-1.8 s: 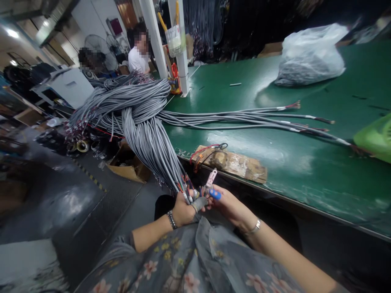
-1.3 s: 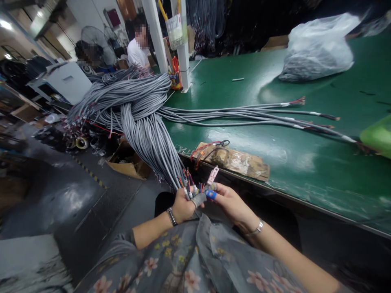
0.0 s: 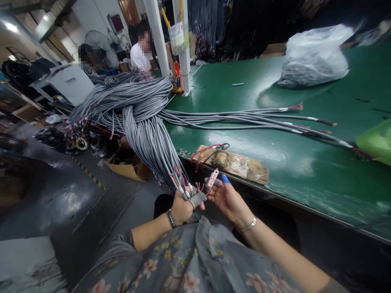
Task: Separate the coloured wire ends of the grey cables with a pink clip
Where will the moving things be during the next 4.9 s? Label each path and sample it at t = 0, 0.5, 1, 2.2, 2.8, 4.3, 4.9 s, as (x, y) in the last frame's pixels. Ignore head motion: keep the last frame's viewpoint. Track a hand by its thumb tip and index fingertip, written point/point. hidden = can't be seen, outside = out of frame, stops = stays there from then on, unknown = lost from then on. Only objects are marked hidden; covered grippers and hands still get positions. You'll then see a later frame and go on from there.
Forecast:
left hand: (207, 193)/(203, 206) (213, 190)/(208, 205) (215, 193)/(206, 207) (211, 201)/(205, 210) (204, 190)/(202, 202) (212, 194)/(207, 205) (211, 189)/(207, 201)
right hand: (216, 174)/(208, 181) (215, 173)/(210, 178) (220, 175)/(208, 182) (201, 193)/(205, 196) (204, 191)/(207, 194) (219, 169)/(209, 177) (216, 171)/(206, 175)

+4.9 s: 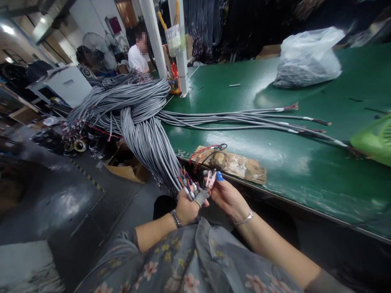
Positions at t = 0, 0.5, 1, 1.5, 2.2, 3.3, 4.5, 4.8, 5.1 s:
bunch of grey cables with coloured wire ends: (190, 193) (189, 198) (187, 198) (184, 195) (188, 197) (174, 217) (192, 205) (184, 197) (182, 196)
left hand: (210, 190)/(206, 202) (212, 197)/(205, 205) (209, 201)/(207, 200) (208, 201)/(208, 198) (211, 203)/(210, 201) (188, 217)/(194, 210) (213, 217)/(202, 217) (205, 198)/(203, 206) (202, 196)/(200, 203)
right hand: (214, 172)/(205, 176) (213, 188)/(209, 196) (208, 194)/(208, 198) (218, 174)/(205, 179) (222, 174)/(209, 180) (231, 216)/(226, 216) (204, 205)/(204, 203) (205, 199)/(208, 202) (204, 201)/(207, 202)

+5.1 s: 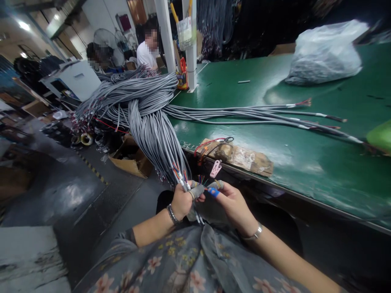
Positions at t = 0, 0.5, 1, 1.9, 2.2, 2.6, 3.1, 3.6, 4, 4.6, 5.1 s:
bunch of grey cables with coloured wire ends: (185, 185) (192, 187) (192, 187) (191, 187) (186, 184) (186, 181) (191, 176) (194, 174) stops
left hand: (206, 185)/(203, 193) (214, 192)/(205, 198) (215, 198)/(205, 201) (213, 189)/(207, 199) (208, 183)/(204, 195) (208, 183)/(202, 194) (208, 186)/(202, 192) (213, 185)/(206, 190) (214, 186)/(206, 192) stops
right hand: (208, 189)/(210, 192) (207, 187)/(209, 189) (211, 189)/(209, 187) (209, 188)/(213, 193) (208, 188)/(213, 193) (212, 193)/(212, 194) (218, 165)/(210, 176) (222, 162)/(210, 169) stops

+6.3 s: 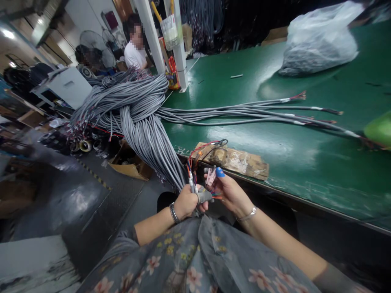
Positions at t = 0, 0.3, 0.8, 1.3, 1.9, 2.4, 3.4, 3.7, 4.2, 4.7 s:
bunch of grey cables with coloured wire ends: (192, 185) (187, 188) (190, 184) (191, 186) (185, 189) (191, 188) (186, 190) (187, 188) (189, 187) (189, 195)
left hand: (214, 193)/(208, 202) (210, 194)/(204, 204) (212, 188)/(207, 196) (213, 190)/(207, 199) (207, 192)/(203, 202) (212, 189)/(205, 200) (207, 189)/(203, 199) (208, 188)/(204, 197) (211, 188)/(205, 198) (212, 196)/(203, 206)
right hand: (216, 167)/(207, 172) (218, 168)/(207, 175) (217, 166)/(206, 171) (213, 167)/(207, 172) (214, 170)/(206, 174) (215, 169)/(207, 173) (214, 169)/(208, 174) (214, 171)/(209, 177) (214, 173)/(209, 173) (211, 186)/(207, 192)

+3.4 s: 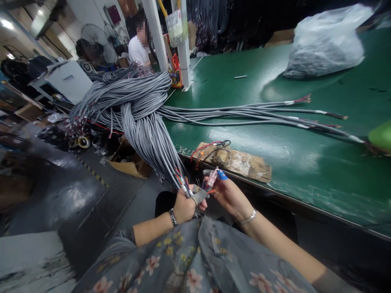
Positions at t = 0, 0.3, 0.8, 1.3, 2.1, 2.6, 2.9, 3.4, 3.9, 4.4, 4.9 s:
left hand: (208, 190)/(203, 200) (209, 188)/(205, 197) (212, 189)/(206, 198) (213, 197)/(203, 206) (215, 198)/(207, 208) (207, 192)/(203, 200) (205, 191)/(203, 198) (213, 190)/(209, 197) (212, 192)/(208, 202) (210, 195)/(205, 204) (215, 198)/(205, 208)
right hand: (216, 170)/(209, 174) (216, 171)/(211, 178) (215, 173)/(211, 173) (212, 187)/(208, 193) (205, 192)/(208, 195) (205, 189)/(206, 193) (219, 178)/(212, 183) (219, 168)/(206, 178) (219, 167)/(206, 175) (214, 183)/(208, 189) (207, 194)/(209, 197)

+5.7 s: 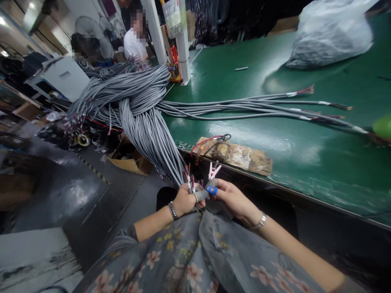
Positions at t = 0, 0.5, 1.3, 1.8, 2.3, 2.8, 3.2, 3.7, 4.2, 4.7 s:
bunch of grey cables with coloured wire ends: (191, 187) (191, 187) (190, 187) (190, 189) (188, 179) (189, 182) (187, 184) (191, 180) (187, 186) (188, 182)
left hand: (213, 191)/(204, 201) (213, 191)/(205, 201) (212, 189)/(204, 200) (213, 194)/(205, 202) (211, 184)/(207, 191) (212, 187)/(207, 197) (209, 186)/(207, 194) (214, 184)/(209, 192) (210, 190)/(207, 197) (209, 181)/(207, 189)
right hand: (206, 188)/(209, 191) (205, 188)/(208, 189) (213, 180)/(212, 183) (211, 175)/(215, 180) (219, 161)/(206, 170) (223, 161)/(209, 171) (217, 164)/(209, 172) (218, 164)/(208, 168) (219, 162)/(208, 172) (218, 165)/(210, 169)

